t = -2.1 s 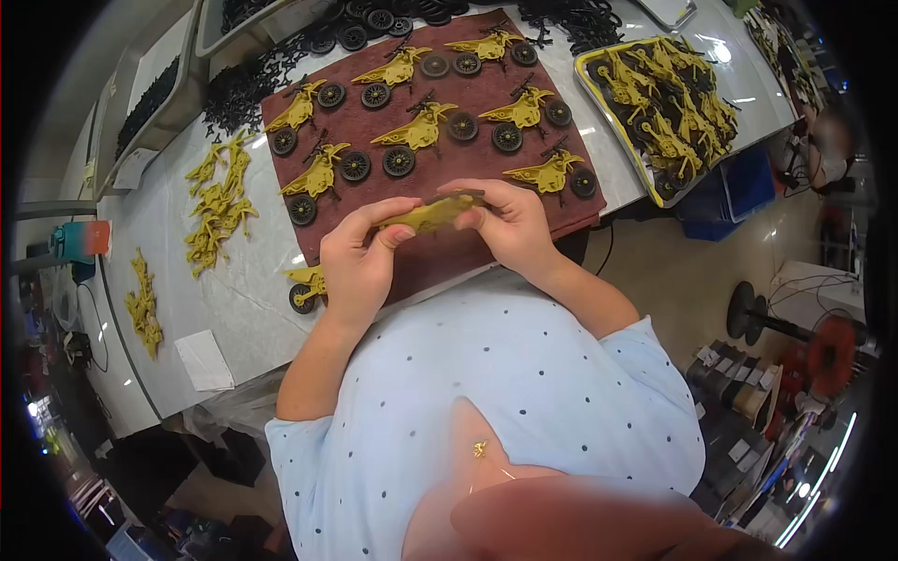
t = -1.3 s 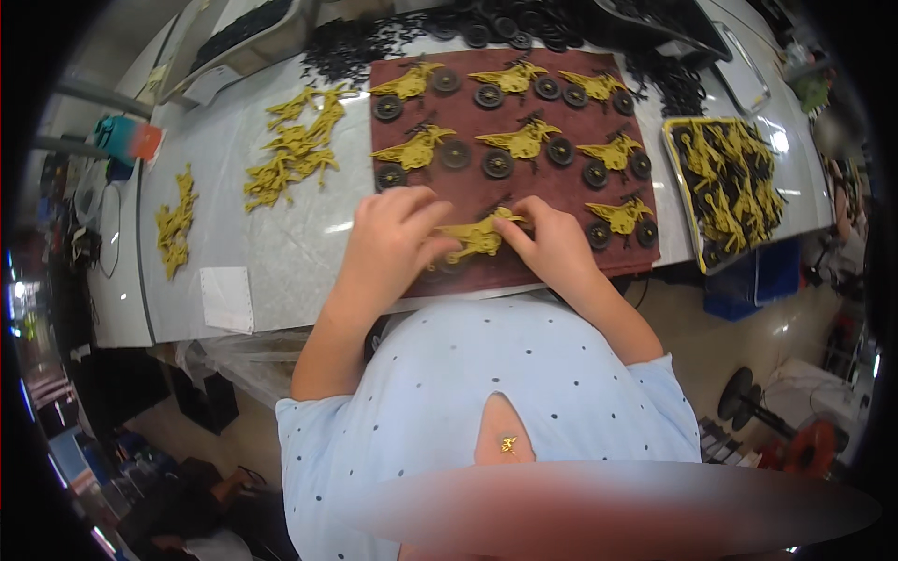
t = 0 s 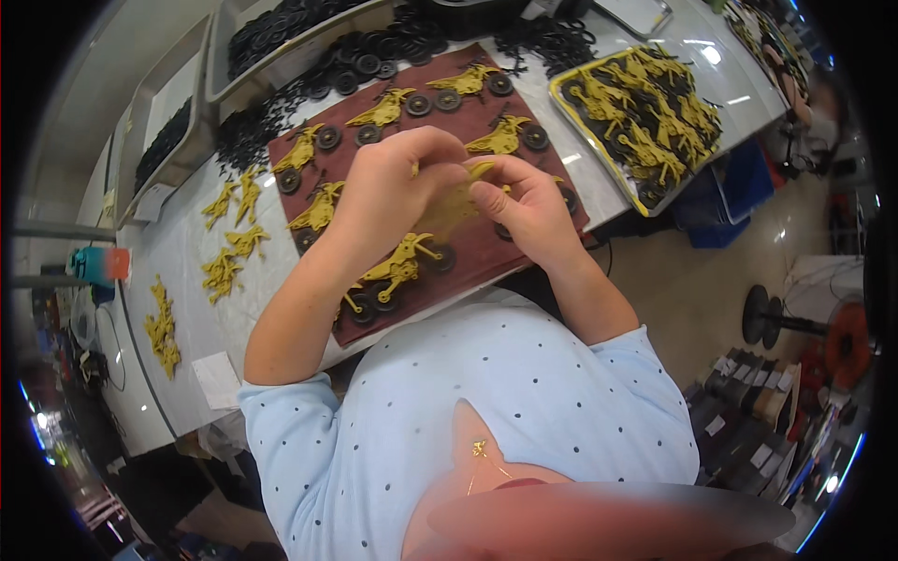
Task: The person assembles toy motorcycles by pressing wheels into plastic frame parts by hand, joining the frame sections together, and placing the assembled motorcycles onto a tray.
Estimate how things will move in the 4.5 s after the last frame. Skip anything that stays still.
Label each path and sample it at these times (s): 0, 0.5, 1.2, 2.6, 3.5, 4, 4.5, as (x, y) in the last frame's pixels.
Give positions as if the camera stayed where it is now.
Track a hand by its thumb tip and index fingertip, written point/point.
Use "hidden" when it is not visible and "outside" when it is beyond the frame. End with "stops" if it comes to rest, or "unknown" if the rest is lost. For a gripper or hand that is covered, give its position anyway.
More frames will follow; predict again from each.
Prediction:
yellow toy motorcycle: hidden hidden (539, 194) (520, 198) (533, 193) (533, 222) (507, 224)
yellow plastic frame half: (449, 201) (551, 183) (534, 191) (517, 199) hidden hidden hidden
left hand: (452, 165)/(456, 146) (525, 207)/(534, 177) (517, 220)/(512, 197) (509, 217)/(498, 195) (501, 217)/(499, 203) (509, 243)/(517, 216) (488, 226)/(472, 156)
right hand: (482, 179)/(466, 156) (563, 182)/(564, 168) (534, 197)/(551, 177) (531, 210)/(519, 186) (533, 209)/(537, 165) (525, 240)/(524, 204) (524, 243)/(527, 225)

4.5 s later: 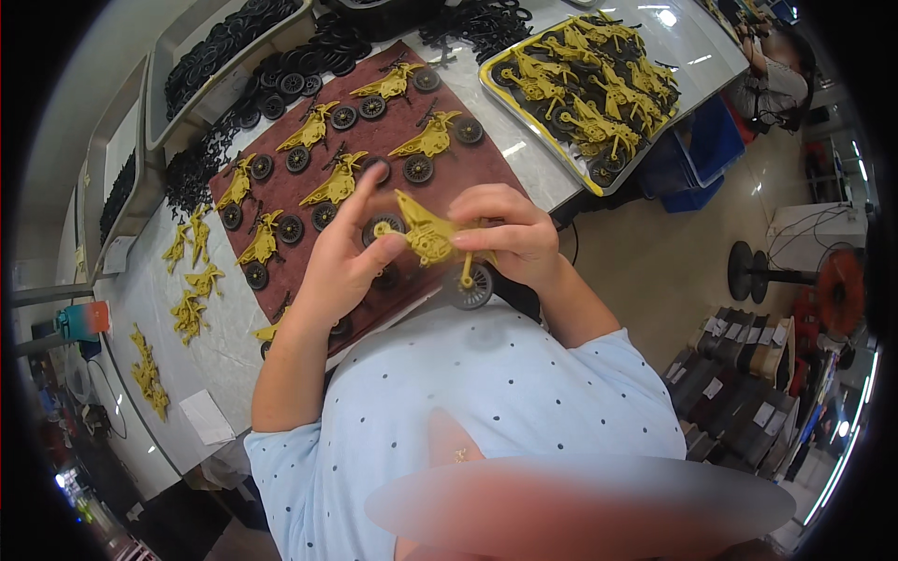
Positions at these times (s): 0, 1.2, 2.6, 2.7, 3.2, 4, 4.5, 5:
yellow toy motorcycle: (351, 263) (351, 263) (351, 263) (351, 263) (351, 263) (344, 288) (357, 271) (338, 275)
yellow toy motorcycle: (276, 332) (276, 332) (276, 332) (276, 332) (276, 332) (294, 313) (330, 289) (329, 295)
yellow toy motorcycle: (429, 238) (421, 237) (412, 254) (410, 255) (395, 237) (373, 261) (364, 262) (346, 266)
left hand: (412, 242)/(391, 169) (391, 229)/(396, 217) (401, 278)/(389, 246) (402, 279)/(389, 245) (320, 300)/(291, 233) (321, 324)/(288, 266) (352, 296)/(326, 253) (334, 312)/(303, 273)
right hand: (458, 251)/(454, 234) (442, 231)/(437, 215) (438, 218)/(414, 257) (436, 219)/(412, 258) (422, 211)/(403, 225) (367, 267)/(377, 238) (357, 286)/(352, 241) (347, 289)/(331, 254)

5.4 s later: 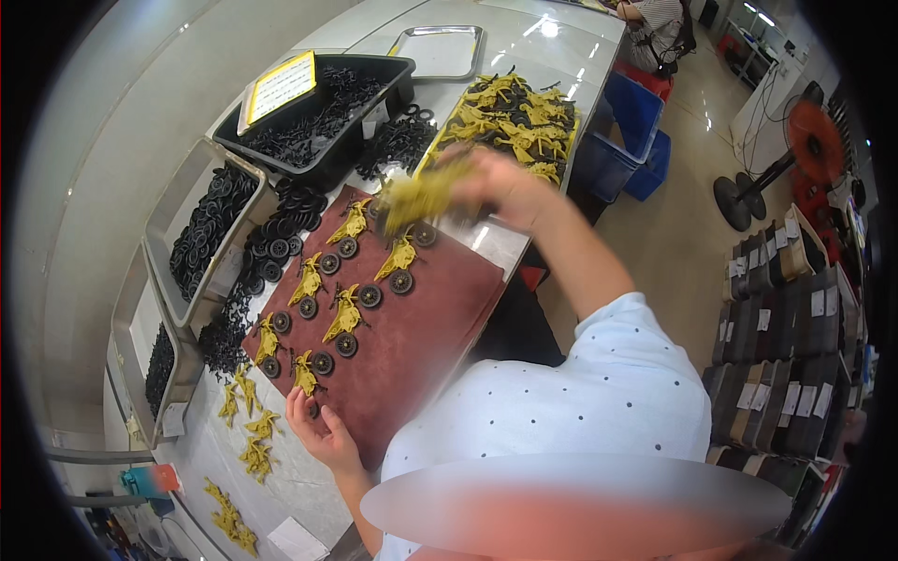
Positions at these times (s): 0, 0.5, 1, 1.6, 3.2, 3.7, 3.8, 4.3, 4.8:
yellow toy motorcycle: (418, 196) (496, 93) (494, 95) hidden hidden hidden hidden hidden hidden
yellow toy motorcycle: (407, 202) (488, 95) (486, 97) hidden hidden hidden hidden hidden hidden
yellow toy motorcycle: (429, 191) (505, 90) (503, 92) hidden hidden hidden hidden hidden hidden
yellow plastic frame half: (261, 425) (261, 425) (261, 425) (261, 425) (313, 361) (318, 362) (316, 362) (312, 362) (312, 368)
left hand: (326, 409)/(303, 391) (316, 407)/(309, 393) (323, 408)/(324, 394) (322, 429)/(310, 418) (315, 387)/(297, 371) (320, 386)/(305, 374) (322, 387)/(308, 375) (318, 385)/(300, 372) (312, 383)/(299, 372)
right hand: (449, 193)/(437, 162) (500, 86)/(505, 87) (497, 95)/(511, 71) (503, 65)/(495, 48) (314, 359)/(312, 337) (319, 357)/(314, 339) (318, 359)/(308, 344) (333, 370)/(308, 370) (312, 365)/(304, 367)

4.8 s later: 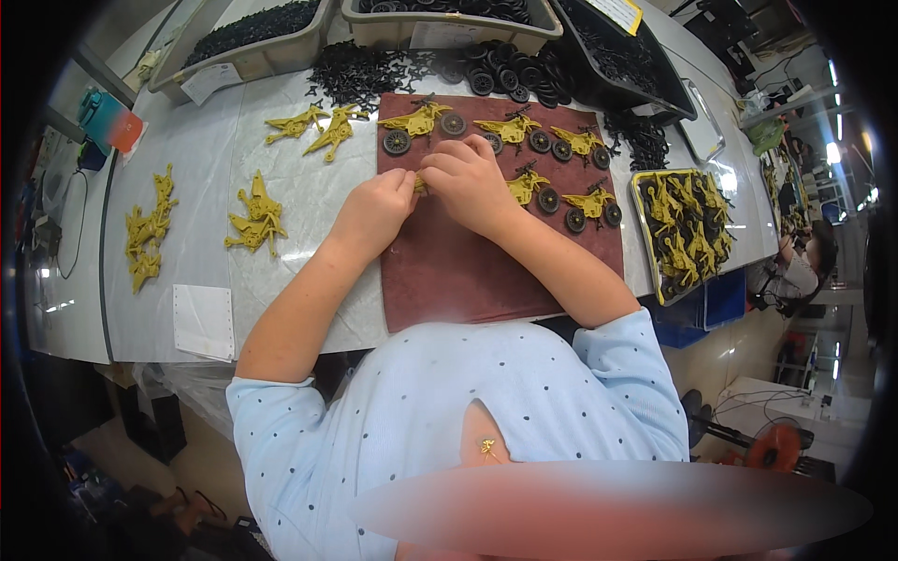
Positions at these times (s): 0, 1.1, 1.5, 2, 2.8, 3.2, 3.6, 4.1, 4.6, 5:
yellow toy motorcycle: (421, 184) (461, 190) (463, 202) (460, 219) (449, 234) (441, 239) (474, 240) stops
yellow plastic frame half: hidden (264, 203) (264, 203) (264, 203) (264, 203) (291, 184) (325, 161) (382, 130) (562, 200) (551, 188)
left hand: (410, 196)/(412, 174) (437, 209)/(424, 159) (435, 217)/(433, 190) (430, 204)/(430, 194) (384, 229)/(387, 175) (273, 182)/(250, 174) (267, 171)/(252, 166) (349, 117)/(339, 111) (502, 146)/(492, 161) (511, 207)/(518, 169)
right hand: (433, 184)/(428, 177) (477, 196)/(470, 169) (468, 210)/(458, 183) (473, 206)/(450, 215) (459, 226)/(453, 229) (440, 254)/(467, 224) (464, 277)/(493, 238) (543, 180)/(534, 181) (556, 186)/(540, 176) (545, 168)/(540, 164)

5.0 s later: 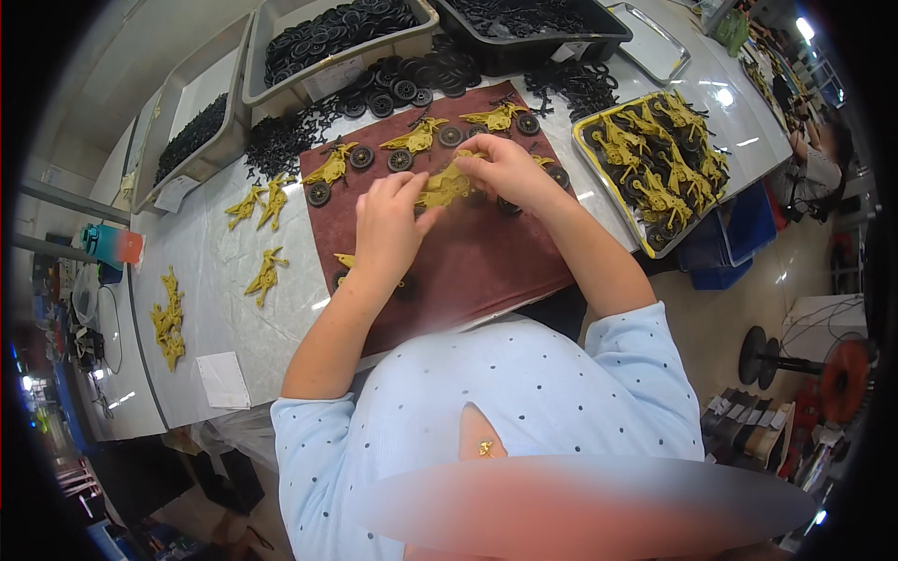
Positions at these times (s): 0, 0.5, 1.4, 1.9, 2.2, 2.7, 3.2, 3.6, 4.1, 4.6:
yellow toy motorcycle: (446, 195) (446, 195) (430, 196) (434, 196) (436, 193) (438, 193) (472, 203) (471, 207) (470, 206) (472, 217)
yellow plastic frame half: (446, 185) (438, 189) (430, 196) (433, 197) (435, 193) (437, 193) hidden hidden hidden hidden
left hand: (435, 214)/(426, 175) (432, 211)/(424, 185) (432, 214)/(420, 194) (428, 209)/(421, 187) (434, 205)/(433, 186) (436, 205)/(436, 190) (450, 223)/(455, 195) (440, 227)/(454, 198) (441, 223)/(451, 198) (455, 233)/(460, 205)
right hand: (455, 162)/(456, 159) (445, 180)/(458, 160) (462, 211)/(434, 187) (458, 212)/(434, 186) (456, 197)/(448, 183) (467, 195)/(449, 172) (473, 220)/(473, 184) (469, 229)/(471, 187) (467, 228)/(473, 189) (473, 230)/(477, 198)

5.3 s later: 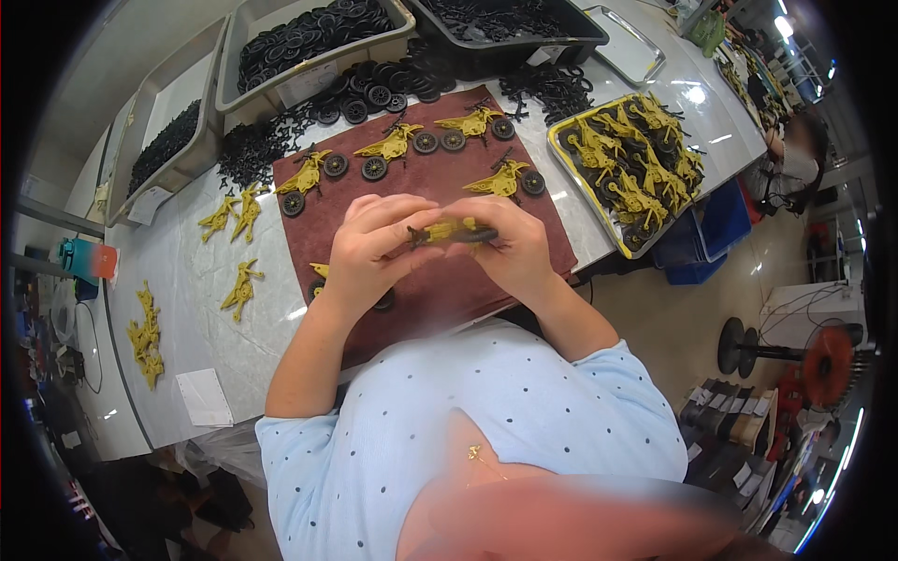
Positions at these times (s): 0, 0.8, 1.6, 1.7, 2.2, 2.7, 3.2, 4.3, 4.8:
yellow toy motorcycle: (448, 233) (428, 232) (411, 246) (412, 244) (414, 240) (417, 241) (420, 242) (443, 267) (437, 269)
left hand: (430, 245)/(433, 219) (424, 260)/(398, 189) (408, 264)/(405, 233) (409, 262)/(409, 226) (391, 244)/(396, 228) (399, 250)/(400, 219) (400, 237)/(404, 231) (436, 283)/(430, 255) (431, 284)/(426, 259)
right hand: (455, 239)/(453, 208) (460, 237)/(454, 203) (429, 258)/(430, 221) (435, 261)/(430, 222) (433, 258)/(441, 222) (440, 265)/(441, 219) (444, 246)/(435, 225) (440, 279)/(439, 241) (432, 278)/(438, 249)

